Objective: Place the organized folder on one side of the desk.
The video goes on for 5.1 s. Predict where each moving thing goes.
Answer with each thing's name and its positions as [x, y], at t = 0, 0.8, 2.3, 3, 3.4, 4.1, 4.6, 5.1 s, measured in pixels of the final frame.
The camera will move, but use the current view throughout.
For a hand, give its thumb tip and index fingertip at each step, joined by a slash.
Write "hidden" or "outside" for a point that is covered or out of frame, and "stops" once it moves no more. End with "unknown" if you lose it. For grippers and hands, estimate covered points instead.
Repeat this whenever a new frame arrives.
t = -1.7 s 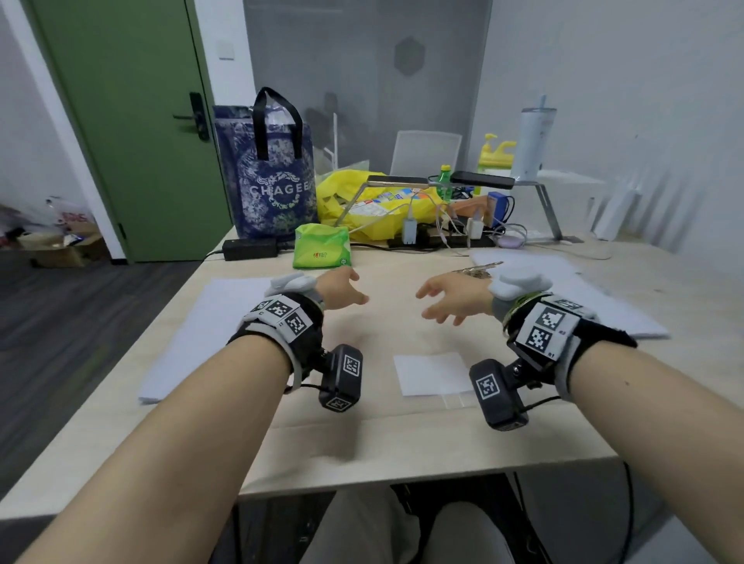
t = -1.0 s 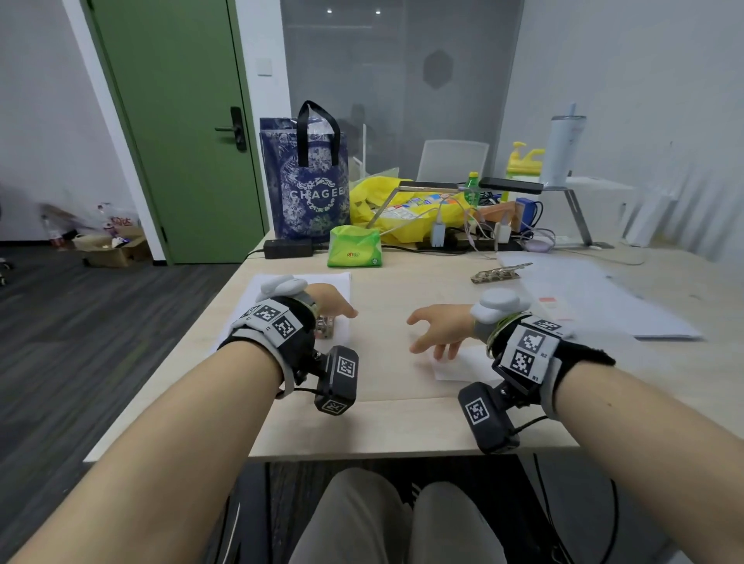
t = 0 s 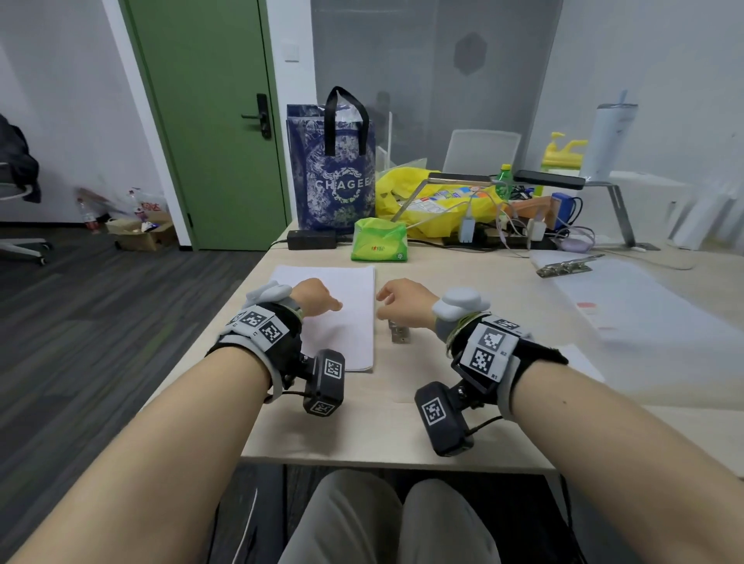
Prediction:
clear plastic folder with metal clips: [494, 314] [494, 314] [438, 373] [449, 366] [343, 313] [508, 384] stops
stack of white paper: [325, 316] [304, 311] [485, 266] [491, 283] [435, 315] [459, 286] [546, 222] [558, 244]
left hand: [341, 305]/[328, 305] [298, 306]/[276, 304] [397, 309]/[379, 313] [385, 291]/[374, 291] [336, 305]/[318, 306] [378, 274]/[355, 293] [413, 219]/[407, 215] [432, 214]/[425, 221]
right hand: [379, 310]/[379, 297] [349, 321]/[357, 309] [527, 262]/[524, 264] [530, 283]/[527, 285] [479, 304]/[483, 306] [502, 293]/[497, 284] [549, 269]/[554, 243] [542, 241]/[560, 230]

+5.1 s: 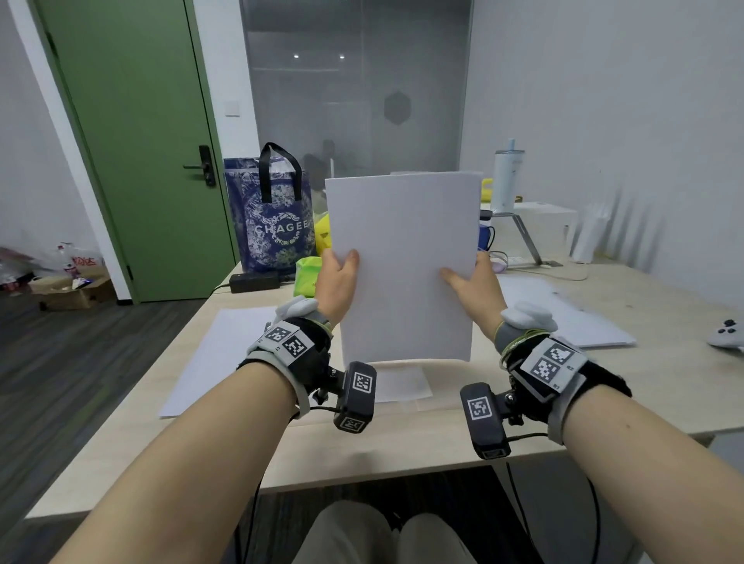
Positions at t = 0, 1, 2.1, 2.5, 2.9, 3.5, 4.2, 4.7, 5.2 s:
clear plastic folder with metal clips: [389, 378] [389, 378] [384, 344] [373, 346] [376, 351] [383, 351] [387, 350] [393, 349] [393, 351]
stack of white paper: [405, 267] [396, 267] [329, 341] [323, 351] [323, 354] [318, 355] [322, 356] stops
left hand: [351, 250]/[348, 256] [359, 293]/[345, 278] [271, 326]/[266, 340] [255, 309]/[262, 330] [255, 326]/[259, 339] [258, 351]/[247, 362] [265, 373]/[241, 373] [262, 345]/[228, 365] [210, 333]/[205, 336]
right hand: [444, 266]/[460, 256] [442, 276]/[442, 272] [373, 328]/[378, 329] [367, 339]/[372, 340] [365, 342]/[372, 337] [365, 346]/[373, 342] [367, 347]/[373, 351] [358, 350]/[376, 347] [360, 365]/[382, 357]

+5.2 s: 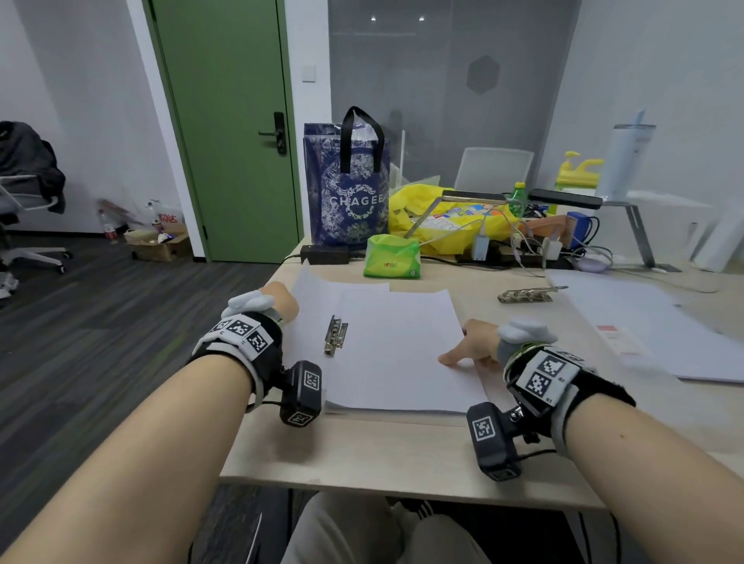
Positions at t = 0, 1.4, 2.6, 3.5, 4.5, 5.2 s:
clear plastic folder with metal clips: [477, 351] [505, 357] [401, 353] stops
stack of white paper: [398, 347] [433, 369] [302, 331] stops
stack of white paper: [312, 320] [449, 231] [487, 251] [516, 267] [519, 263] [510, 305]
left hand: [286, 306]/[279, 308] [377, 227]/[383, 241] [410, 242]/[417, 249] [442, 229]/[443, 243] [454, 244]/[456, 248] [435, 308]/[436, 262]
right hand: [438, 361]/[461, 355] [611, 375]/[655, 369] [548, 281]/[571, 275] [554, 270]/[562, 259] [556, 288]/[556, 278] [570, 298]/[561, 292]

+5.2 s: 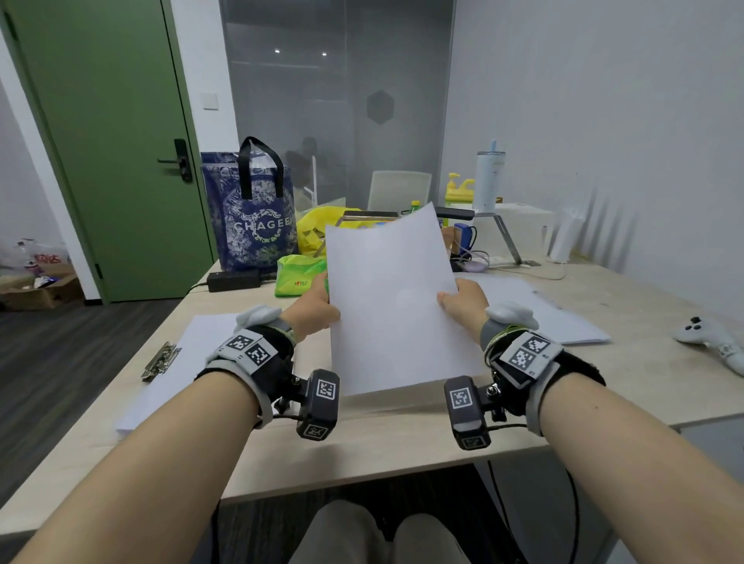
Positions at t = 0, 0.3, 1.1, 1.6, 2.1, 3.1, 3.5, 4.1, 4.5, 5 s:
stack of white paper: [395, 305] [390, 347] [385, 354] [378, 351] [373, 341] stops
left hand: [333, 316]/[333, 275] [329, 347]/[342, 314] [323, 353]/[334, 332] [326, 344]/[333, 325] [331, 342]/[331, 319] [332, 338]/[327, 314] [330, 339]/[326, 314] [328, 337]/[325, 312] [326, 335]/[314, 307] [233, 328]/[211, 324]
right hand: [442, 293]/[437, 290] [434, 328]/[430, 305] [423, 336]/[424, 324] [416, 352]/[422, 332] [397, 323]/[407, 311] [358, 300]/[351, 286] [350, 308]/[346, 306] [355, 317]/[349, 310] [364, 325]/[364, 302] [326, 347]/[323, 318]

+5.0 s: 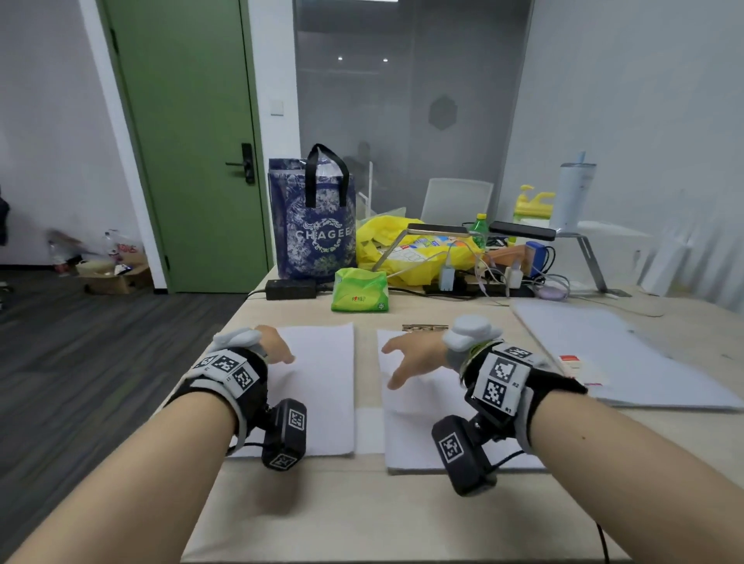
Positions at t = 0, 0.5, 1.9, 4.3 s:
clear plastic folder with metal clips: [367, 386] [392, 382] [485, 359] [479, 331]
stack of white paper: [305, 381] [308, 390] [490, 313] hidden
left hand: [290, 348]/[268, 340] [265, 362]/[248, 364] [489, 242]/[485, 281] [425, 334]/[417, 328]
right hand: [390, 382]/[385, 345] [366, 424]/[367, 388] [513, 281]/[494, 252] [550, 366]/[580, 365]

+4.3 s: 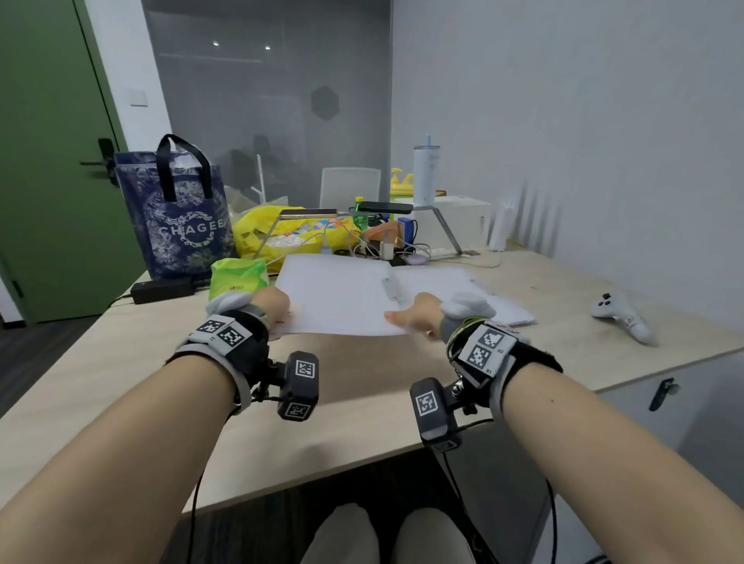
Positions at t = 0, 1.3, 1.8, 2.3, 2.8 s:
clear plastic folder with metal clips: [343, 295] [454, 290] [455, 293] [443, 289] [384, 290]
clear folder filled with papers: [459, 291] [459, 291] [460, 299] [446, 292] [382, 298]
left hand: [283, 303]/[281, 300] [425, 299]/[431, 300] [427, 293]/[417, 300] [410, 283]/[407, 289] [340, 287]/[329, 303]
right hand: [385, 310]/[414, 307] [503, 305]/[525, 306] [498, 310]/[525, 312] [491, 311]/[522, 322] [428, 308]/[459, 317]

